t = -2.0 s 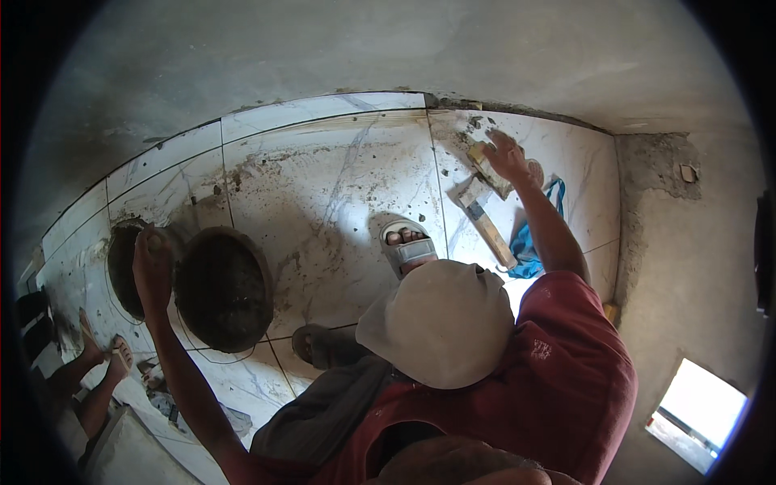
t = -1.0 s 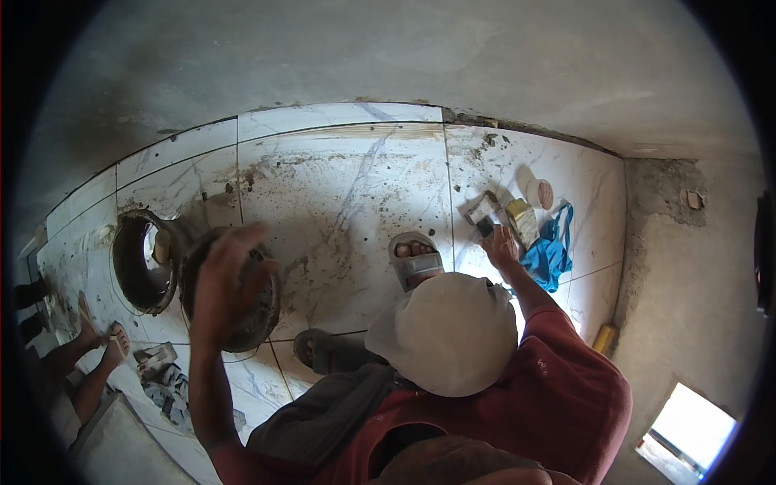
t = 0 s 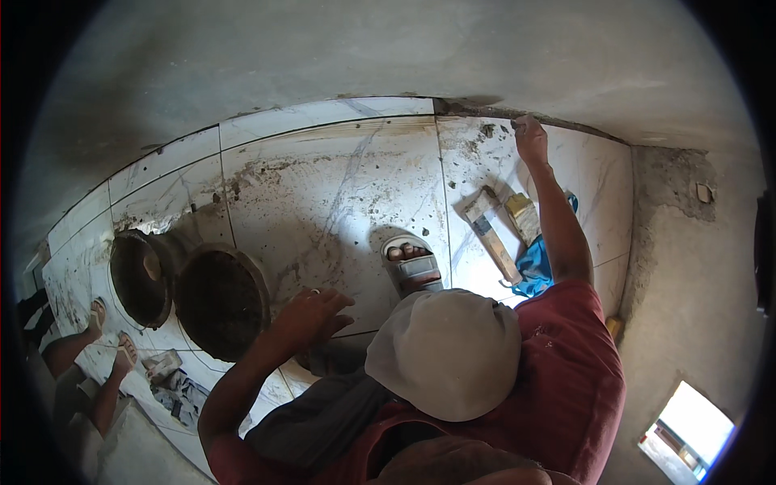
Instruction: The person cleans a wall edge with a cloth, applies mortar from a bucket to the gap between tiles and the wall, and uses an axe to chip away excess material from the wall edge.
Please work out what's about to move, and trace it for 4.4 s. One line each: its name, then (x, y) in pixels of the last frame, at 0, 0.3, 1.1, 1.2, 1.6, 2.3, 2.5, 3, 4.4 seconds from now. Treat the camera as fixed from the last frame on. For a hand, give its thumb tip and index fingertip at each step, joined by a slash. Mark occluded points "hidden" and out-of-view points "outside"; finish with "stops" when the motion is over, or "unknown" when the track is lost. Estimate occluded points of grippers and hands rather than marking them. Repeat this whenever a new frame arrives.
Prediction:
small scraper piece: (518, 122) (512, 116) (488, 113) (483, 111) (444, 108) (443, 103) (445, 112) (440, 105) (438, 107)
right hand: (520, 122)/(518, 117) (512, 117)/(511, 110) (486, 117)/(487, 117) (476, 114)/(475, 116) (447, 114)/(447, 113) (440, 107)/(440, 103) (443, 123)/(442, 119) (437, 112)/(438, 106) (435, 113)/(432, 110)

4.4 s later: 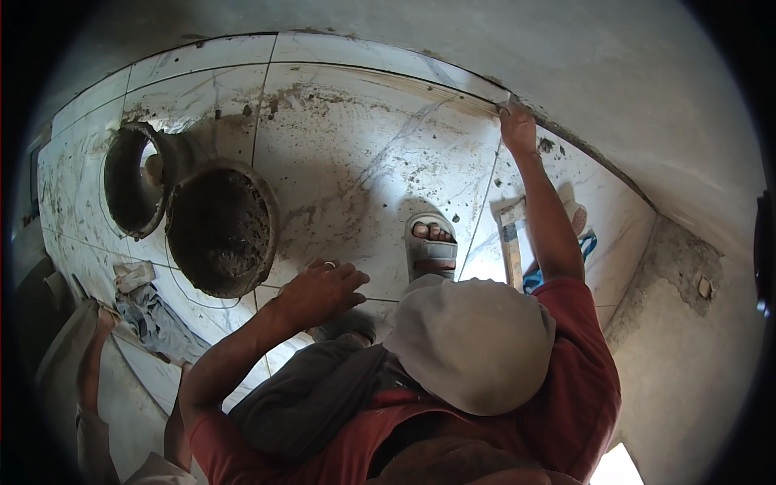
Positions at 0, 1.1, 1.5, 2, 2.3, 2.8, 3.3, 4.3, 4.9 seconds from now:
small scraper piece: (509, 101) (506, 118) (506, 118) (475, 115) (494, 102) (478, 96) (457, 92) (448, 127) (553, 177)
right hand: (504, 106)/(503, 101) (510, 122)/(513, 114) (503, 120)/(510, 122) (486, 113)/(491, 118) (488, 106)/(492, 108) (477, 101)/(482, 105) (464, 94)/(467, 99) (471, 123)/(471, 124) (555, 184)/(558, 177)

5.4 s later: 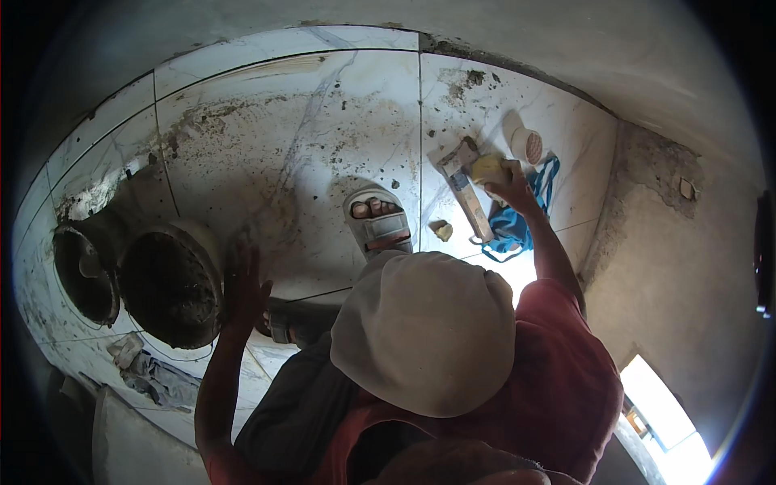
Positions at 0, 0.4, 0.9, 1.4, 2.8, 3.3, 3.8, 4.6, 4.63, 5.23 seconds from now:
dirty yellow cloth: (489, 170) (454, 89) (404, 70) (407, 82) (393, 140) (425, 93) (420, 71) (222, 98) (214, 99) (318, 73)
right hand: (490, 180)/(503, 160) (456, 103)/(470, 73) (416, 85)/(411, 53) (416, 89)/(410, 66) (394, 110)/(399, 110) (410, 75)/(413, 81) (416, 43)/(417, 47) (217, 68)/(236, 70) (202, 73)/(222, 74) (314, 47)/(327, 47)

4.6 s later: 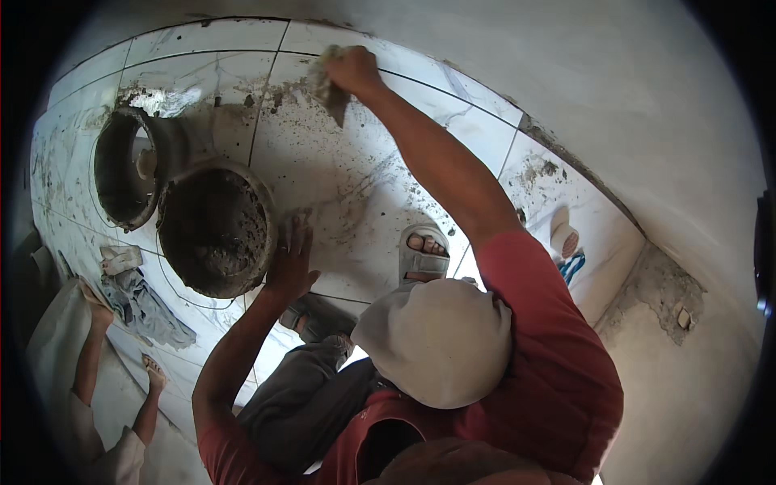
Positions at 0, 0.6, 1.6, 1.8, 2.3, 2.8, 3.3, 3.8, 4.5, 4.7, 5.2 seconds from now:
dirty yellow cloth: (330, 82) (433, 108) (360, 107) (269, 97) (460, 129) (261, 64) (524, 152) (514, 140) (238, 64) (198, 81) (290, 67)
left hand: (318, 269)/(308, 224) (322, 273)/(309, 230) (324, 272)/(312, 229) (321, 272)/(310, 230) (324, 271)/(310, 229) (323, 273)/(310, 231) (322, 274)/(310, 229) (323, 274)/(309, 229) (308, 263)/(310, 236) (315, 268)/(314, 245) (207, 292)/(198, 281)
right hand: (328, 52)/(341, 62) (432, 82)/(439, 86) (349, 89)/(360, 88) (255, 82)/(264, 78) (462, 107)/(467, 106) (256, 44)/(266, 38) (532, 136)/(543, 139) (518, 129)/(535, 130) (226, 59)/(232, 47) (178, 70)/(180, 65) (285, 57)/(280, 42)

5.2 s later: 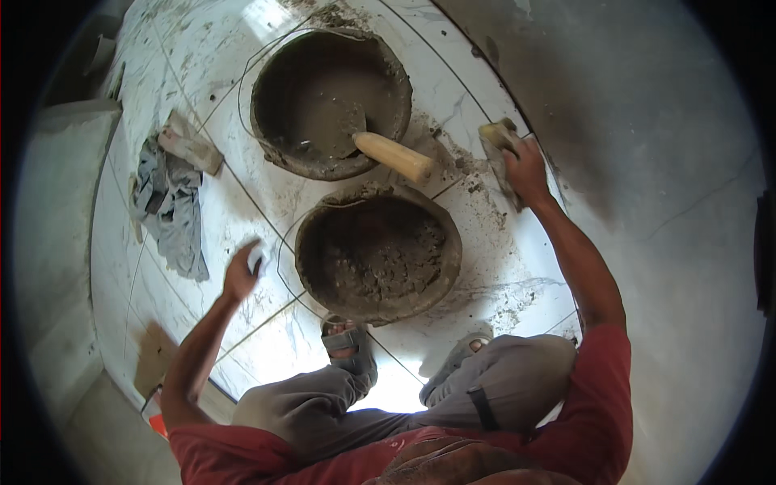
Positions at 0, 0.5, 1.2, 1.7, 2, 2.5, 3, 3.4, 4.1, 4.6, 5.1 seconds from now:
dirty yellow cloth: (501, 158) (485, 126) outside (388, 28) (420, 89) (345, 14) (442, 151) (472, 115) (457, 194) (463, 249) (510, 264)
left hand: (260, 255)/(258, 238) (256, 141)/(235, 134) (254, 151)/(233, 143) (254, 152)/(232, 144) (249, 151)/(228, 144) (258, 148)/(237, 139) (254, 143)/(233, 135) (257, 139)/(237, 131) (244, 135)/(233, 128) (245, 260)/(253, 251) (330, 341)/(328, 329)
right hand: (506, 148)/(510, 131) (488, 112)/(496, 106) outside (411, 30)/(405, 23) (431, 87)/(417, 82) (361, 16)/(354, 11) (454, 147)/(441, 138) (494, 122)/(483, 104) (462, 198)/(459, 183) (478, 258)/(475, 241) (517, 278)/(518, 262)

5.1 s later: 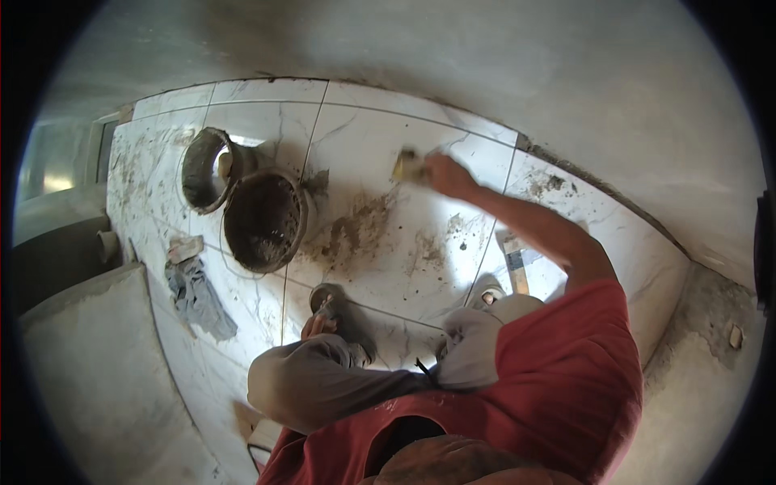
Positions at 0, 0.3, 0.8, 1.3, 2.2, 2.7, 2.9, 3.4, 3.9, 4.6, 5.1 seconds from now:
dirty yellow cloth: (410, 167) (379, 228) (443, 228) (539, 190) (514, 194) (553, 196) (484, 217) (495, 209) (491, 180) (481, 220) (583, 254)
wooden-handled axe: (515, 263) (515, 263) (515, 263) (515, 263) (515, 263) (525, 277) (526, 298) (529, 288) stops
left hand: (321, 321)/(325, 316) (341, 317)/(343, 313) (414, 304)/(406, 283) (425, 297)/(423, 304) (475, 285)/(468, 278) (509, 285)/(528, 273) (504, 311)/(521, 296) (474, 334)/(486, 332) (467, 327)/(474, 330) (450, 325)/(455, 329) (470, 305)/(474, 309)
right hand: (427, 172)/(419, 161) (385, 225)/(382, 219) (463, 221)/(448, 214) (549, 189)/(538, 182) (524, 201)/(511, 190) (563, 196)/(567, 182) (492, 233)/(489, 219) (503, 215)/(489, 210) (500, 189)/(491, 177) (464, 243)/(456, 246) (587, 253)/(580, 243)

